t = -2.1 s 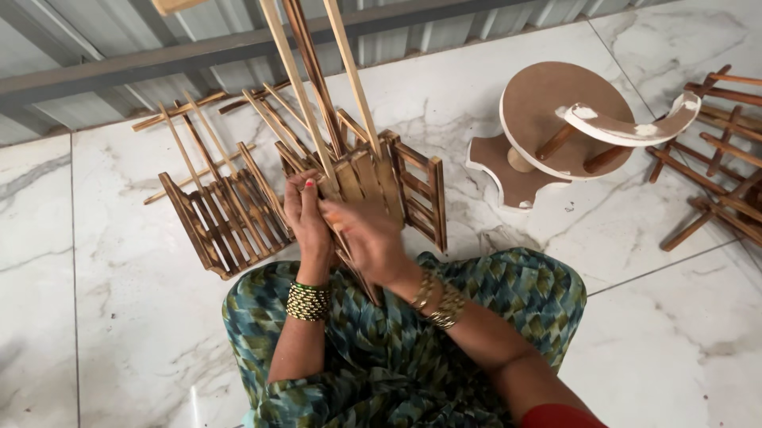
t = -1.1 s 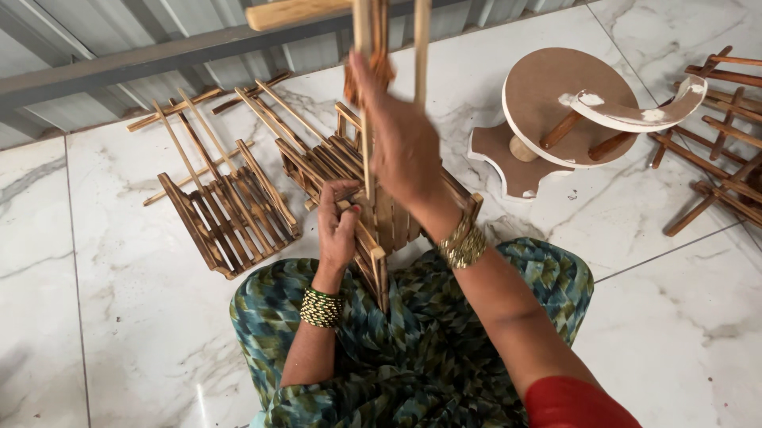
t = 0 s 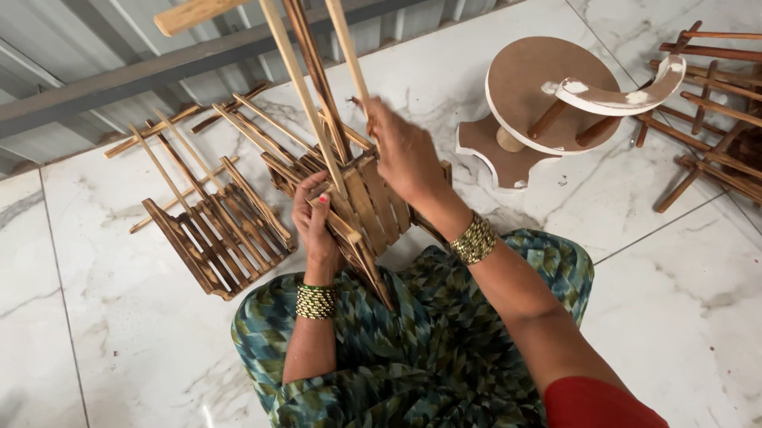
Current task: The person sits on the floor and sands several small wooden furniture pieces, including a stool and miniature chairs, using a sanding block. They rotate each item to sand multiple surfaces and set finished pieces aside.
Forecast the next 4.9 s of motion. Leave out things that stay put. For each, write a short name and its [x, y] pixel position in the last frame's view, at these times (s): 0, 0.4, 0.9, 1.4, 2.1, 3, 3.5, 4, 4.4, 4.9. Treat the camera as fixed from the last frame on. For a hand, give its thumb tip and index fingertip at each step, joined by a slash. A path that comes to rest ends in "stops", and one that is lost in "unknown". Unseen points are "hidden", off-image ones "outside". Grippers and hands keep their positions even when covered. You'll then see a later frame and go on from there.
wooden toy cart with wide slats: [369, 200] [348, 190] [362, 174] [366, 167] [380, 198] [361, 194] [342, 179] [352, 176] [350, 143] [357, 134]
crumpled orange rag: [363, 107] [376, 158] [369, 185] [377, 186] [438, 156] [423, 158] [429, 167] [441, 171] [408, 202] [424, 202]
left hand: [325, 195]/[323, 177] [290, 192]/[296, 173] [300, 180]/[310, 164] [299, 173]/[307, 157] [311, 187]/[316, 171] [278, 177]/[287, 167] [249, 172]/[260, 161] [258, 166]/[271, 156] [248, 157]/[261, 152] [253, 161]/[267, 151]
right hand: [381, 135]/[366, 102] [384, 183]/[371, 169] [358, 214]/[349, 204] [367, 216]/[361, 207] [448, 141]/[435, 142] [434, 165]/[425, 159] [439, 169]/[432, 166] [453, 159]/[446, 156] [419, 209]/[415, 210] [430, 200]/[430, 202]

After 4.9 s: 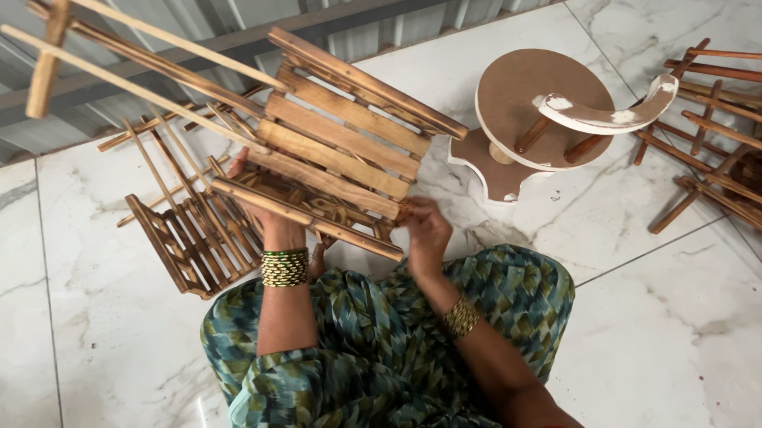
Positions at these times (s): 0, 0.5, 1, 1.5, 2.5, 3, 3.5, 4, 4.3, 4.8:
wooden toy cart with wide slats: [339, 140] [338, 141] [353, 159] [341, 156] [344, 184] [333, 165] [340, 190] [330, 142] [336, 129] [389, 95]
crumpled orange rag: [402, 212] [407, 201] [357, 172] [357, 214] [340, 130] [367, 201] [343, 126] [422, 179] [467, 151] [522, 179]
left hand: [232, 162]/[247, 152] [228, 170]/[241, 161] [289, 171]/[296, 167] [285, 166]/[294, 155] [298, 173]/[307, 162] [281, 178]/[286, 162] [310, 191]/[316, 178] [251, 178]/[257, 165] [245, 165]/[252, 153] [287, 132]/[280, 113]
right hand: [409, 210]/[408, 213] [413, 205]/[412, 203] [364, 177]/[359, 161] [361, 223]/[352, 219] [361, 154]/[350, 139] [387, 208]/[372, 200] [355, 142]/[342, 134] [435, 177]/[421, 176] [498, 124]/[482, 144] [532, 154]/[526, 156]

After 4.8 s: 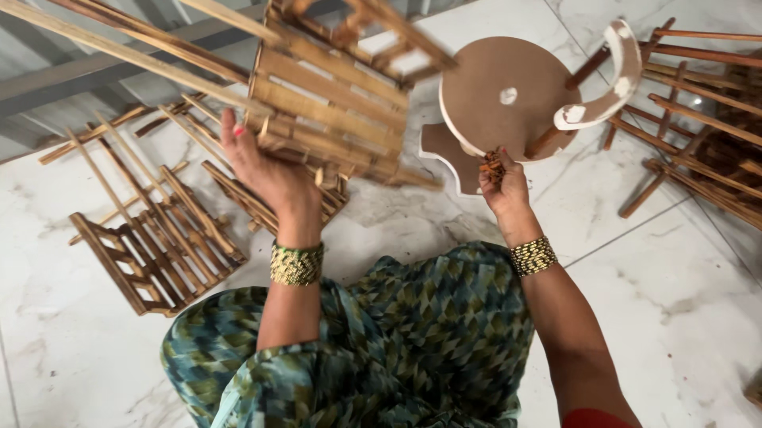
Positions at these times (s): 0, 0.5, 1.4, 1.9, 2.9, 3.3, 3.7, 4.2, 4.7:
wooden toy cart with wide slats: [327, 97] [448, 76] [485, 81] [480, 85] stops
wooden toy cart with narrow slats: [264, 196] [264, 196] [264, 196] [264, 196] [272, 198] [303, 214] [286, 215] [261, 196] [266, 198]
small round brown swivel chair: [510, 101] [524, 108] [491, 125] [481, 130] stops
crumpled orange rag: [492, 168] [510, 182] [512, 195] [503, 208] hidden hidden [388, 198] [414, 181] [301, 62]
left hand: [237, 133]/[229, 112] [340, 89]/[346, 78] [396, 75]/[399, 95] [337, 102]/[330, 95] [238, 189]/[263, 186] [253, 190]/[294, 193] [242, 189]/[273, 186] [296, 216]/[243, 174] [330, 228]/[300, 181]
right hand: [500, 142]/[495, 144] [514, 162]/[509, 166] [513, 172]/[511, 178] [503, 178]/[496, 194] [335, 166]/[346, 182] [375, 174]/[387, 192] [384, 196]/[393, 205] [418, 183]/[425, 171] [298, 81]/[288, 66]

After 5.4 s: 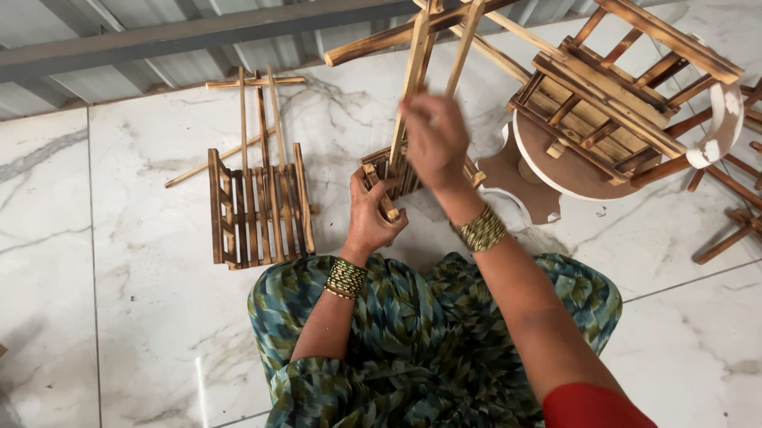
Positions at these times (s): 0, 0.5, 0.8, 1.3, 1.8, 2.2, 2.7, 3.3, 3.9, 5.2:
wooden toy cart with narrow slats: [402, 172] [418, 163] [418, 164] [420, 164] [421, 164] [413, 165] [414, 162] [402, 163] [396, 167] [401, 163]
crumpled orange rag: [417, 101] [462, 78] [461, 121] [529, 63] [528, 3] [464, 115] [473, 62] [444, 64] [420, 138] [474, 71]
left hand: [402, 213]/[397, 181] [404, 214]/[397, 187] [400, 214]/[394, 188] [400, 214]/[394, 187] [399, 214]/[393, 189] [396, 214]/[392, 190] [396, 213]/[389, 189] [383, 212]/[375, 188] stops
right hand: [409, 115]/[403, 108] [473, 88]/[473, 85] [469, 118]/[463, 113] [543, 71]/[553, 35] [512, 1]/[498, 3] [454, 124]/[453, 123] [477, 57]/[481, 53] [449, 75]/[452, 52] [424, 132]/[428, 133] [482, 69]/[478, 63]

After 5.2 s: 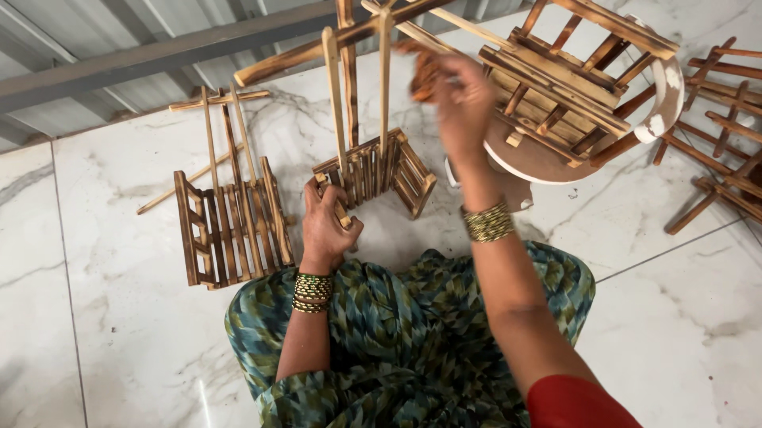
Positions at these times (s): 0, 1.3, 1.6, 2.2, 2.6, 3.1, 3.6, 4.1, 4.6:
wooden toy cart with narrow slats: [367, 170] [375, 160] [376, 162] [374, 164] [371, 163] [373, 163] [367, 161] [371, 165] [371, 153]
crumpled orange rag: [424, 74] [320, 179] [314, 167] [371, 145] [416, 148] [430, 163] [437, 169] [400, 180] [370, 190]
left hand: [354, 220]/[344, 199] [372, 205]/[346, 168] [372, 208]/[328, 167] [367, 213]/[312, 164] [364, 214]/[309, 160] [364, 211]/[312, 161] [365, 210]/[311, 161] [371, 211]/[309, 161] [376, 205]/[311, 162]
right hand: [431, 70]/[426, 65] [328, 192]/[321, 187] [319, 178]/[317, 177] [366, 173]/[361, 168] [418, 131]/[412, 129] [431, 157]/[427, 154] [443, 167]/[438, 161] [409, 177]/[407, 170] [368, 188]/[368, 184]

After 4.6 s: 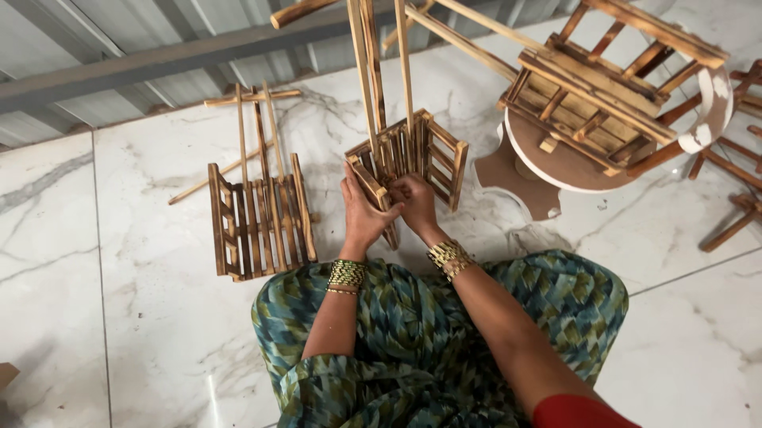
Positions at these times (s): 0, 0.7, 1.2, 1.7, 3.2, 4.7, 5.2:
wooden toy cart with narrow slats: [399, 155] [399, 156] [403, 160] [406, 167] [414, 177] [380, 159] [399, 162]
crumpled orange rag: [395, 191] [388, 174] [372, 155] [386, 119] hidden [419, 172] [365, 166]
left hand: [401, 206]/[340, 161] [401, 207]/[347, 160] [399, 210]/[351, 162] [400, 214]/[351, 164] [390, 207]/[358, 160] [364, 195]/[326, 168] [370, 196]/[345, 167]
right hand: [393, 189]/[394, 185] [392, 169]/[387, 164] [375, 150]/[370, 147] [391, 109]/[393, 111] [391, 219]/[380, 208] [421, 195]/[409, 173] [374, 167]/[367, 152]

